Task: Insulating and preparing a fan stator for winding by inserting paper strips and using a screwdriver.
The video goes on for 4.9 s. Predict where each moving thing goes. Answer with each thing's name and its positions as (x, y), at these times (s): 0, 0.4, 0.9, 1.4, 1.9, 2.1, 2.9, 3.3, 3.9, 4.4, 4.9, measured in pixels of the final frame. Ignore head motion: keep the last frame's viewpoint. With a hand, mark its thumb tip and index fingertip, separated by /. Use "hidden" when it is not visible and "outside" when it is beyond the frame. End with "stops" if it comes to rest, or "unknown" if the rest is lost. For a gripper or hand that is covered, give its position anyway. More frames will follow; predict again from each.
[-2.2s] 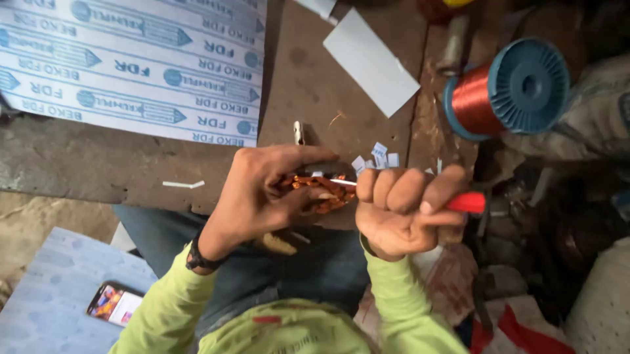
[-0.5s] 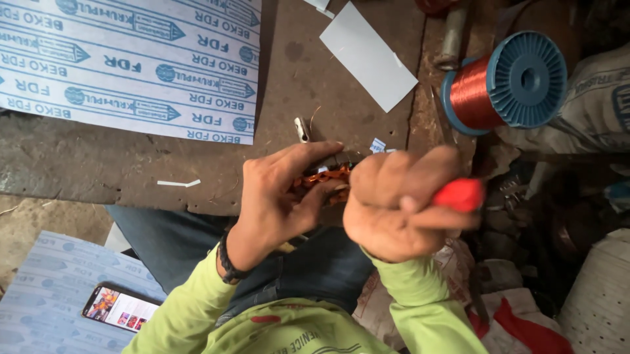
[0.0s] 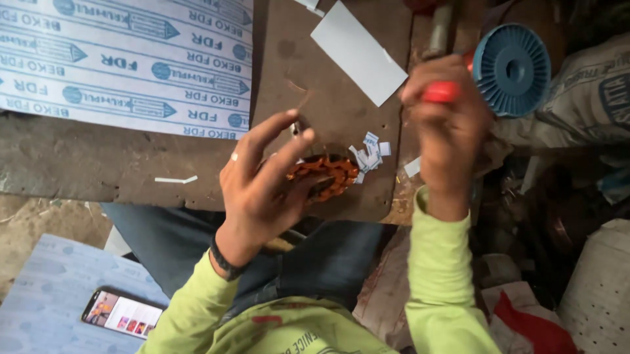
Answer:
red-handled screwdriver: (440, 93) (392, 111) (399, 108) stops
small insulation paper piece: hidden hidden hidden hidden (351, 190) (348, 209) (365, 156) (356, 159) (365, 165) (364, 167) (357, 170)
left hand: (311, 171)/(308, 132) (309, 160)/(308, 157) (318, 179)/(317, 157) (317, 161)/(306, 160) (302, 153)/(315, 124) (293, 130)/(319, 108) (345, 173)/(339, 159) (341, 162)/(339, 156) (348, 172)/(355, 162) (358, 172)/(361, 156) (351, 170)/(348, 161)
right hand: (441, 98)/(434, 103) (383, 121)/(371, 104) (374, 167)/(368, 147) (369, 173)/(359, 159) (350, 210)/(349, 197) (352, 218)/(348, 213) (375, 155)/(379, 141) (367, 157)/(362, 145) (371, 161)/(370, 157) (367, 160)/(377, 157) (358, 167)/(367, 166)

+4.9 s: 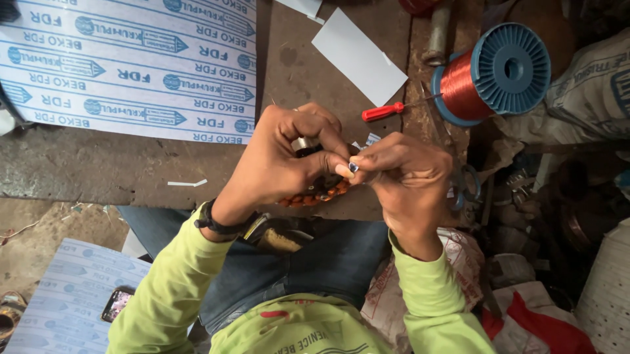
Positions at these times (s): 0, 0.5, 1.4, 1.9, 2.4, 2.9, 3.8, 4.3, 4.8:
small insulation paper piece: (353, 167) (348, 158) (353, 147) (348, 158) (343, 162) (341, 160) (335, 158) (336, 155) (332, 157)
left hand: (347, 167)/(344, 158) (346, 163)/(344, 152) (329, 160)/(317, 141) (312, 165)/(304, 157) (309, 181)/(313, 163) (315, 184)/(320, 161) (318, 182)/(321, 159) (326, 180)/(327, 157) (321, 173)/(325, 134)
right hand: (355, 164)/(363, 163) (343, 160)/(367, 133) (353, 141)/(359, 135) (352, 148)/(356, 146) (350, 154)/(351, 150) (357, 153)/(350, 149) (348, 158)/(336, 144) (355, 155)/(342, 151) (330, 156)/(338, 149)

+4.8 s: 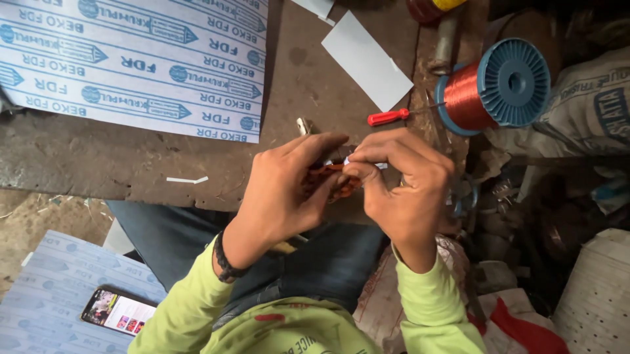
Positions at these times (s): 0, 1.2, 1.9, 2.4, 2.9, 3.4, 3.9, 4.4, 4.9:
fan stator with copper windings: (327, 177) (330, 193) (334, 193) (333, 192) (322, 175) (323, 176) (328, 170) stops
red-handled screwdriver: (404, 114) (404, 114) (404, 114) (404, 114) (404, 114) (404, 114) (397, 113) (383, 198) (379, 216)
small insulation paper piece: (348, 160) hidden hidden hidden (338, 161) (340, 158) (341, 155) stops
left hand: (334, 175)/(341, 136) (328, 221)/(348, 194) (324, 228)/(345, 202) (324, 224)/(343, 193) (330, 173)/(332, 140) (329, 180)/(335, 141) (332, 173)/(333, 135) stops
right hand: (345, 159)/(355, 153) (339, 209)/(356, 197) (354, 208)/(358, 207) (352, 200)/(356, 199) (341, 171)/(350, 160) (350, 162)/(351, 154) (394, 129)/(379, 102) (414, 229)/(414, 223) (393, 245)/(402, 245)

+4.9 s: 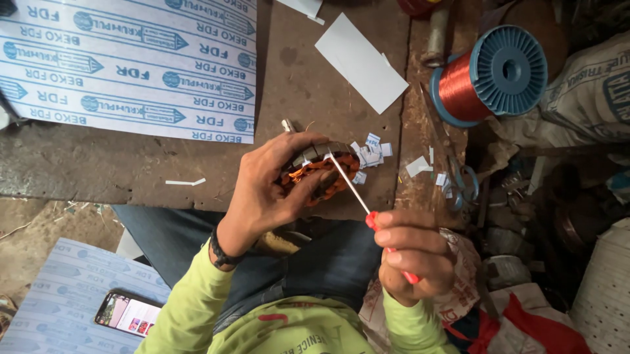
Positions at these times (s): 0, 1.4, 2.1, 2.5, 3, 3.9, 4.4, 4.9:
red-handled screwdriver: (374, 219) (434, 213) (427, 130) (416, 128) (405, 130) (400, 126) (407, 174) (450, 133)
left hand: (323, 174)/(321, 138) (317, 178)/(311, 143) (321, 184)/(324, 147) (319, 185)/(322, 147) (317, 185)/(322, 147) (319, 183)/(321, 141) (324, 185)/(327, 149) (326, 177)/(322, 141)
right hand: (387, 250)/(396, 249) (444, 259)/(461, 239) (471, 131)/(455, 110) (445, 123)/(433, 104) (433, 128)/(428, 104) (434, 123)/(399, 137) (462, 199)/(414, 186) (524, 135)/(479, 139)

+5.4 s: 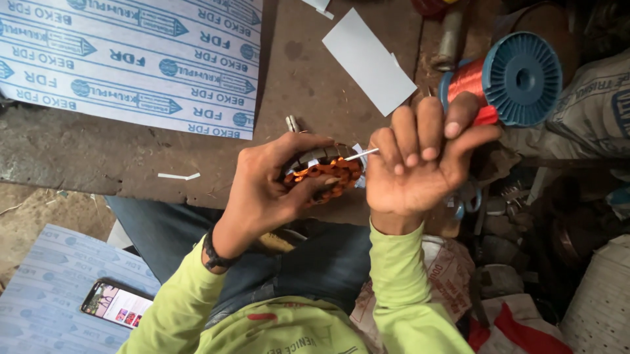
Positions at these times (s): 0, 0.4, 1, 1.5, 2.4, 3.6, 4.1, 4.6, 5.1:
fan stator with copper windings: (321, 174) (319, 173) (319, 179) (312, 182) (319, 185) (315, 186) (322, 183) (318, 189) (317, 192)
red-handled screwdriver: (418, 138) (425, 142) (464, 160) (399, 129) (402, 134) stops
small insulation paper piece: hidden hidden hidden hidden (347, 216) (356, 170) (361, 169) (357, 175) (347, 181)
left hand: (328, 176)/(327, 140) (327, 178)/(331, 141) (321, 180)/(324, 148) (318, 184)/(314, 146) (298, 158)/(316, 148) (341, 171)/(341, 166) (346, 178)/(344, 172) (346, 179)/(346, 168) (342, 179)/(337, 172)
right hand: (498, 134)/(446, 143) (476, 149)/(425, 150) (510, 181)/(446, 168) (387, 131)/(387, 110) (351, 225)/(348, 219) (365, 171)/(360, 160) (357, 169)/(365, 164) (354, 173)/(367, 169) (347, 181)/(356, 179)

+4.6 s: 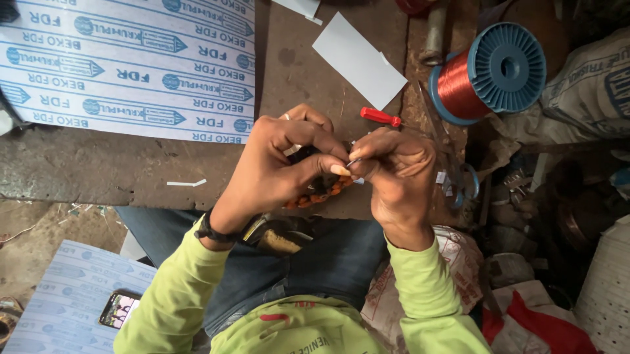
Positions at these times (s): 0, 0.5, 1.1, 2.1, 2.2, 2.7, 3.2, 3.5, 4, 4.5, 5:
small insulation paper piece: (351, 163) (342, 169) (336, 154) (359, 153) (357, 153) (350, 160) (347, 161) (343, 160) (334, 160) (332, 167) (323, 175)
left hand: (341, 166)/(340, 156) (337, 167)/(332, 161) (331, 161)/(325, 156) (310, 113)/(323, 135) (309, 112)/(322, 134) (313, 115)/(320, 137) (319, 117)/(321, 135) (321, 119)/(315, 141) (320, 119)/(314, 139) (324, 127)/(311, 149) (313, 198)/(318, 152)
right hand: (350, 162)/(362, 157) (342, 170)/(350, 166) (327, 174)/(348, 148) (355, 150)/(358, 144) (357, 148)/(361, 145) (354, 152)/(356, 150) (352, 156)/(356, 151) (359, 155)/(352, 151) (356, 162)/(343, 152) (340, 160)/(339, 159) (329, 188)/(337, 155)

